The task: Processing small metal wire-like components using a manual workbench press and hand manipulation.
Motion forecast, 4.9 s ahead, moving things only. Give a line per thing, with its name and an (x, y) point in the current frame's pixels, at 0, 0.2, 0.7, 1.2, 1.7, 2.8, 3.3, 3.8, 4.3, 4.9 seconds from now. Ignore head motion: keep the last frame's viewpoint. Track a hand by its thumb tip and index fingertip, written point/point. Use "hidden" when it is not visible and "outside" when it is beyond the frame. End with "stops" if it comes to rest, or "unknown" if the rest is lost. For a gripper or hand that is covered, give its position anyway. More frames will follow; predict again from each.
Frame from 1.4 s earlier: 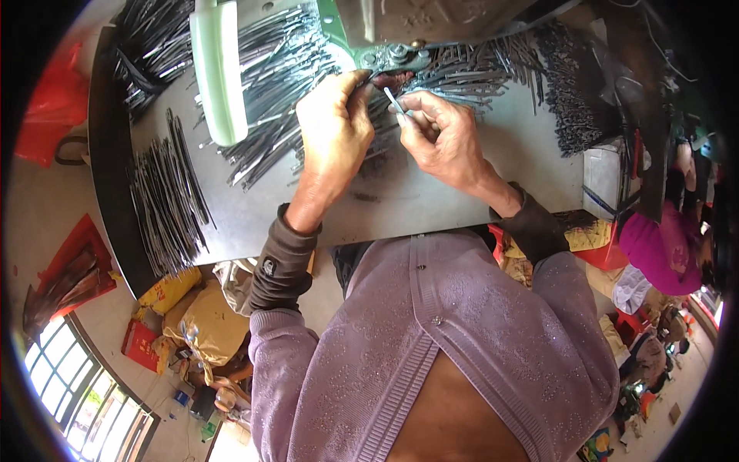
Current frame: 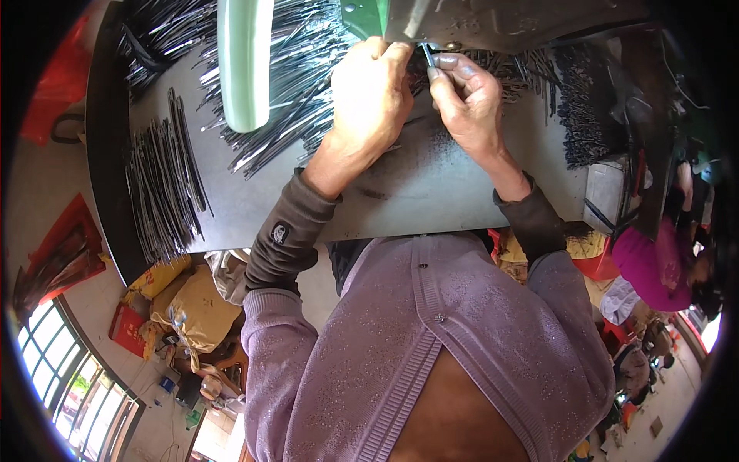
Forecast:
short metal link strip: (431, 61) (431, 61) (415, 83) (436, 149) (421, 91) (410, 81) (429, 67) (431, 63) (439, 71) (432, 68)
medium metal rib: hidden hidden (407, 106) (431, 138) (439, 90) (429, 81) (444, 85) (445, 82) (454, 89) (449, 87)
long thin metal rib: hidden hidden hidden hidden (302, 100) (305, 99) (320, 97) (322, 95) (326, 96) (424, 125)
left hand: (400, 71)/(408, 54) (401, 73)/(410, 49) (383, 85)/(370, 67) (368, 71)/(366, 60) (391, 92)/(388, 74) (389, 84)/(389, 66) (411, 64)/(415, 51) (414, 58)/(422, 49) (410, 59)/(413, 62) (420, 49)/(421, 48)
right hand: (433, 74)/(424, 66) (435, 73)/(424, 67) (410, 84)/(398, 98) (445, 148)/(443, 135) (433, 112)/(432, 114) (419, 96)/(414, 96) (431, 82)/(428, 88) (432, 77)/(430, 81) (440, 86)/(431, 94) (436, 87)/(436, 101)

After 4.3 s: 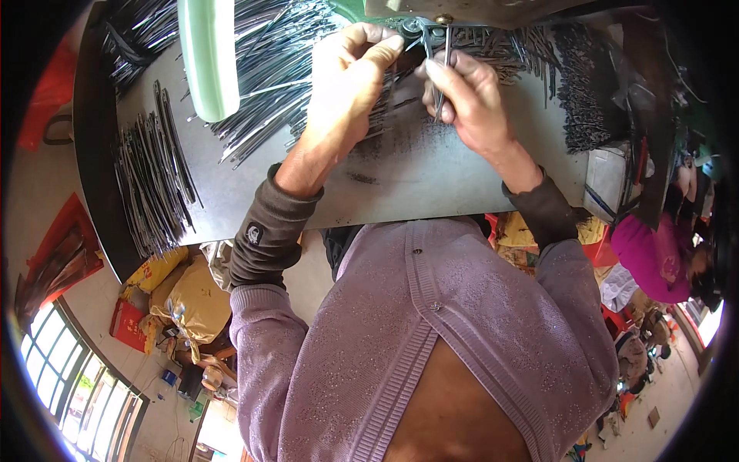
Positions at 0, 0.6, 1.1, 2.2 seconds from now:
short metal link strip: (430, 51) (423, 48) (422, 46) (399, 48)
medium metal rib: (446, 69) (441, 68) (441, 65) (386, 69)
long thin metal rib: (311, 81) (415, 108) (414, 106) (366, 99)
left hand: (399, 39)/(402, 42) (409, 29)/(410, 27) (409, 29)/(408, 29) (352, 109)/(366, 113)
right hand: (431, 66)/(422, 75) (427, 67)/(428, 82) (426, 64)/(425, 77) (430, 54)/(395, 64)

